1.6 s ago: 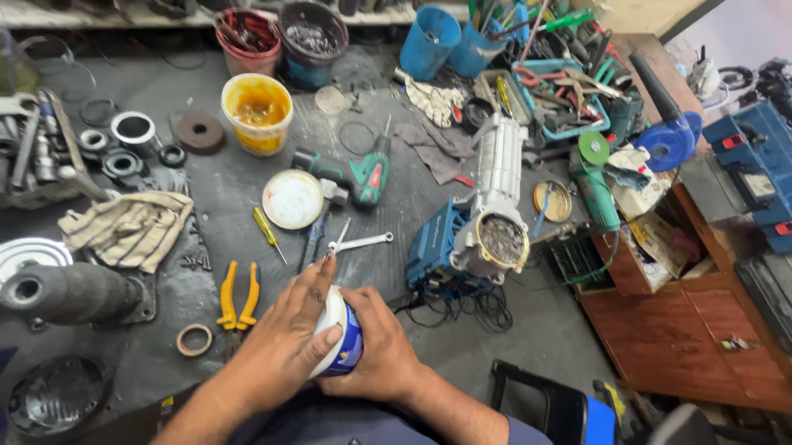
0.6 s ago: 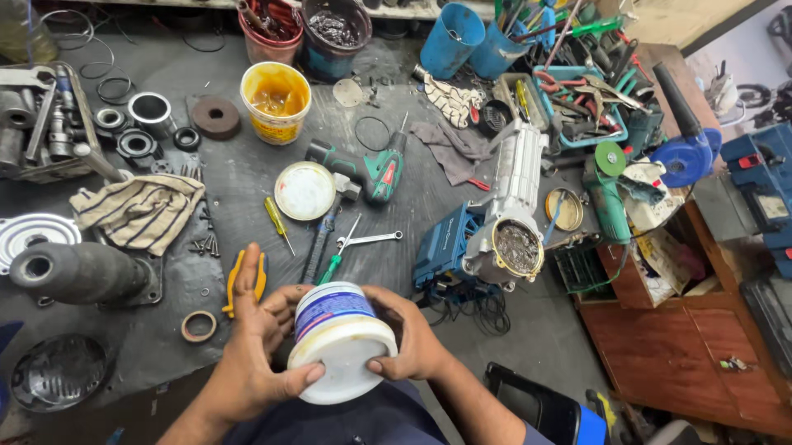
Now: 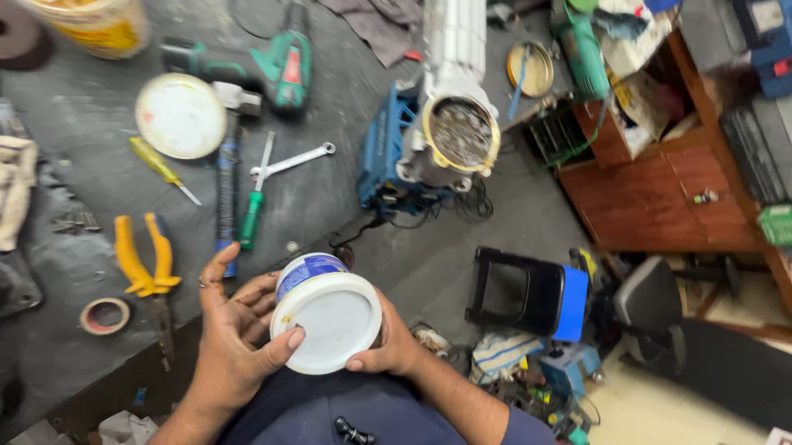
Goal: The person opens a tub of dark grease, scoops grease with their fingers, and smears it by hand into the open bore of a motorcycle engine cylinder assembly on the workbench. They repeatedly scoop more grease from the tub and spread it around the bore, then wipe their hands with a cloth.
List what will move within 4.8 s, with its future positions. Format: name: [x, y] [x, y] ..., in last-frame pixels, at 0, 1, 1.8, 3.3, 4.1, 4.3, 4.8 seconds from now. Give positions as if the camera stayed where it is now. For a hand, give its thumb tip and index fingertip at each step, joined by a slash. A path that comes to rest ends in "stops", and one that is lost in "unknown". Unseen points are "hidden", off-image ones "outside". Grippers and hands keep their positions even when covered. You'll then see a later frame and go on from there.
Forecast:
white and blue grease tub: [325, 314] [439, 349] [288, 254] hidden hidden hidden hidden
cream cloth with dark stripes: [14, 192] hidden hidden outside [314, 257] [324, 240] [381, 260]
left hand: [303, 337]/[240, 244] [431, 352]/[385, 309] [293, 248]/[271, 257] outside [288, 272]/[154, 223] [330, 277]/[218, 237] [408, 281]/[390, 237]
right hand: [357, 355]/[339, 276] [462, 359]/[435, 324] [443, 382]/[443, 362] [301, 329]/[280, 290] [383, 257]/[392, 244] [430, 244]/[407, 247] [414, 232]/[386, 241]

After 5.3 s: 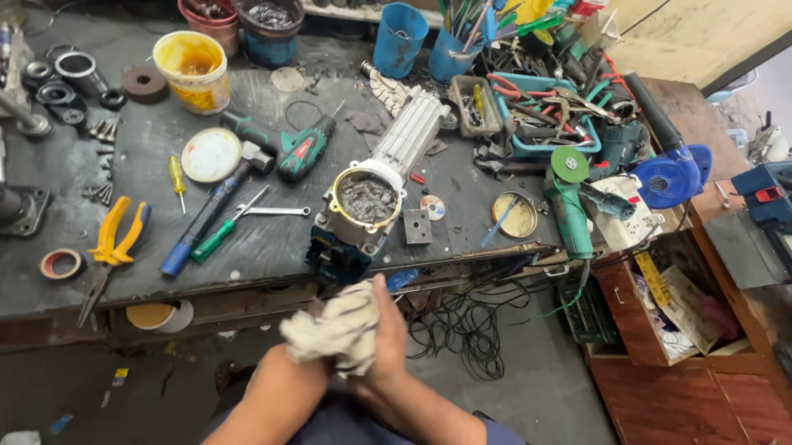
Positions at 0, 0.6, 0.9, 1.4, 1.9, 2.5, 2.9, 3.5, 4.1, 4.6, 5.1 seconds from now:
cream cloth with dark stripes: [335, 329] [368, 369] [340, 343] [326, 367] [257, 309] [220, 266] [259, 234] [228, 273] [248, 194] [290, 157] [322, 190]
left hand: [318, 366]/[324, 342] outside/[361, 392] [234, 368]/[299, 312] [328, 397]/[340, 320] [253, 311]/[251, 289] [218, 244]/[226, 235] [250, 218]/[240, 214] [187, 245]/[206, 264] [277, 177]/[257, 169] [289, 110]/[297, 127] [283, 212]/[329, 195]
right hand: [378, 277]/[348, 290] [430, 314]/[402, 337] [367, 362]/[356, 335] [321, 386]/[317, 366] [334, 344]/[331, 338] [422, 282]/[431, 259] [432, 213]/[445, 159] [412, 229]/[377, 136] [415, 186]/[376, 137] [383, 158]/[376, 148] [376, 163]/[369, 151]

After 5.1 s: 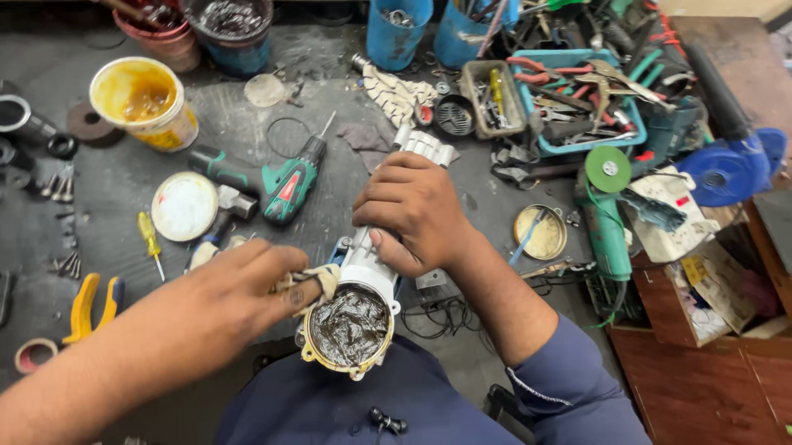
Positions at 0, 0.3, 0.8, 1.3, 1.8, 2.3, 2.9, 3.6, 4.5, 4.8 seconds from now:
cream cloth with dark stripes: [309, 282] [198, 332] [284, 380] [288, 381] [324, 397] [324, 393] [262, 412] [226, 384] [251, 444] [128, 438]
silver and blue cylinder assembly: [368, 266] [365, 275] [356, 285] [355, 282] [352, 280] [358, 289] [357, 278] stops
left hand: [264, 318]/[318, 290] [264, 389]/[298, 341] [300, 410]/[294, 372] [301, 406]/[295, 380] [345, 393]/[318, 405] [342, 397]/[328, 408] outside/[278, 410] [356, 406]/[344, 371] [352, 416]/[344, 398] [267, 414]/[256, 381]
right hand: [374, 243]/[365, 223] [375, 251]/[360, 229] [365, 252]/[353, 234] [365, 251]/[350, 234] [369, 251]/[353, 229] [374, 260]/[363, 240] [371, 249]/[363, 233] [371, 256]/[360, 236] [368, 251]/[359, 234] [364, 246]/[356, 230]

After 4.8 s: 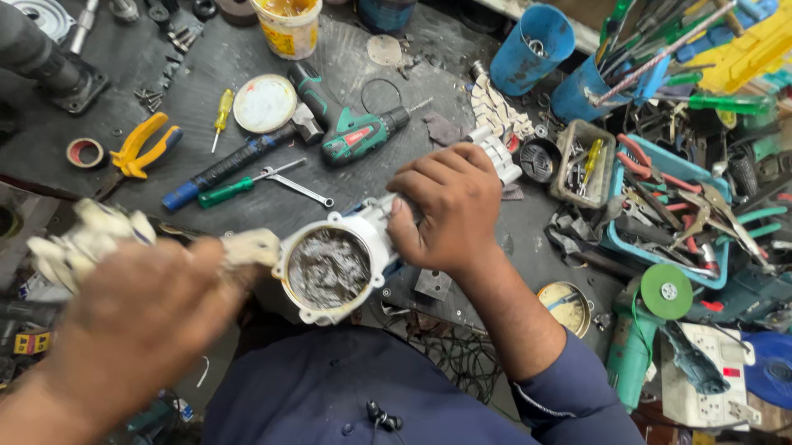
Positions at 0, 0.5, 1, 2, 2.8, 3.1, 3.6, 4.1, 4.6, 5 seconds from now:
cream cloth with dark stripes: [111, 240] [278, 310] [266, 314] [273, 320] [250, 305] [268, 283] [276, 271] [272, 300] [288, 374] [357, 312]
silver and blue cylinder assembly: [371, 232] [368, 242] [374, 237] [360, 242] [361, 243] [367, 241] [370, 247] [365, 250] [382, 234] [367, 245]
left hand: [228, 302]/[236, 268] [256, 353]/[279, 328] [253, 353]/[258, 321] [254, 362]/[271, 324] [194, 339]/[215, 315] [186, 302]/[203, 286] [214, 302]/[241, 279] [251, 324]/[233, 324] [266, 378]/[271, 368] [332, 369]/[359, 308]
right hand: [396, 208]/[398, 191] [397, 214]/[395, 197] [400, 210]/[400, 194] [389, 219]/[389, 200] [385, 219]/[386, 199] [391, 220]/[391, 199] [387, 228]/[387, 207] [379, 222]/[386, 210] [399, 216]/[404, 205] [395, 224]/[396, 207]

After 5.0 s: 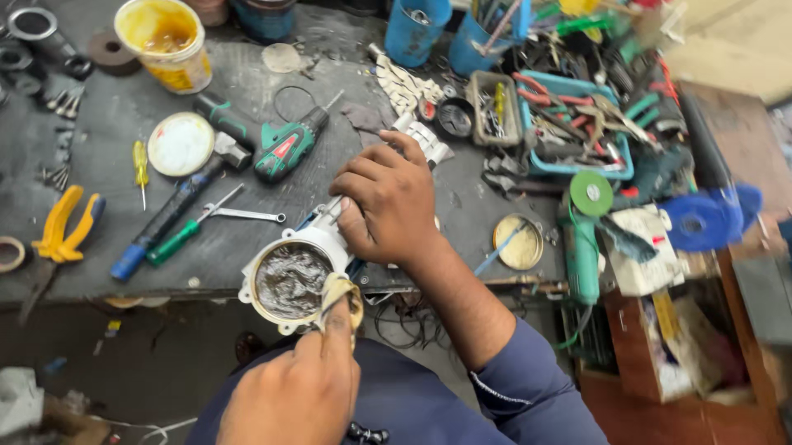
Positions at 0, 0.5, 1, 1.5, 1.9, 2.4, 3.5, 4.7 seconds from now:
cream cloth with dark stripes: [339, 300] [230, 342] [219, 396] [178, 335] [127, 317] [119, 357] [212, 317] [82, 341]
left hand: [335, 357]/[340, 296] [235, 382]/[227, 373] [175, 359]/[199, 350] [144, 330]/[154, 299] [99, 373]/[115, 346] [157, 389]/[172, 328] [206, 401]/[217, 386] [24, 251]/[106, 274]
right hand: [344, 210]/[340, 196] [336, 200]/[331, 187] [379, 225]/[354, 170] [282, 413]/[253, 408] [115, 364]/[103, 333] [87, 425]/[92, 383] [213, 263]/[183, 294] [84, 410]/[86, 366]

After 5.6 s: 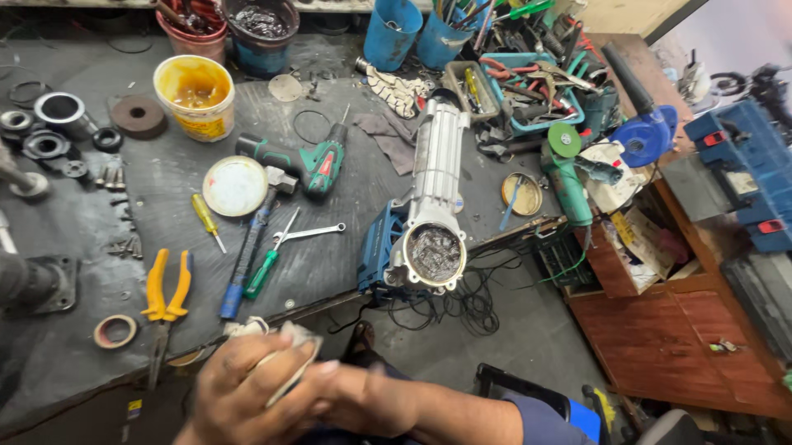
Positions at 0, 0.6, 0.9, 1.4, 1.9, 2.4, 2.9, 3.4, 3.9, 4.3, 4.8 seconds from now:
cream cloth with dark stripes: [282, 349] [297, 190] [323, 171] stops
silver and blue cylinder assembly: [427, 208] [427, 208] [398, 231] [402, 189] [404, 194] [419, 167] stops
thin black O-ring: [313, 126] [313, 126] [313, 126] [313, 126] [313, 126] [307, 135] [319, 115] [423, 237] [423, 227] stops
left hand: [322, 396]/[320, 367] [333, 234]/[306, 201] [341, 241]/[357, 223] [355, 225]/[354, 205] [306, 137]/[299, 127] [301, 129]/[279, 127] [309, 109]/[293, 106] [398, 242]/[381, 238] [400, 226]/[382, 227] stops
right hand: [378, 374]/[280, 395] [564, 288]/[504, 271] [435, 249]/[415, 221] [429, 210]/[390, 196] [410, 216]/[396, 200] [485, 217]/[470, 200] [496, 206]/[479, 194] [488, 196]/[470, 178] [470, 238]/[465, 213] [466, 241]/[460, 214] [466, 243]/[457, 216]

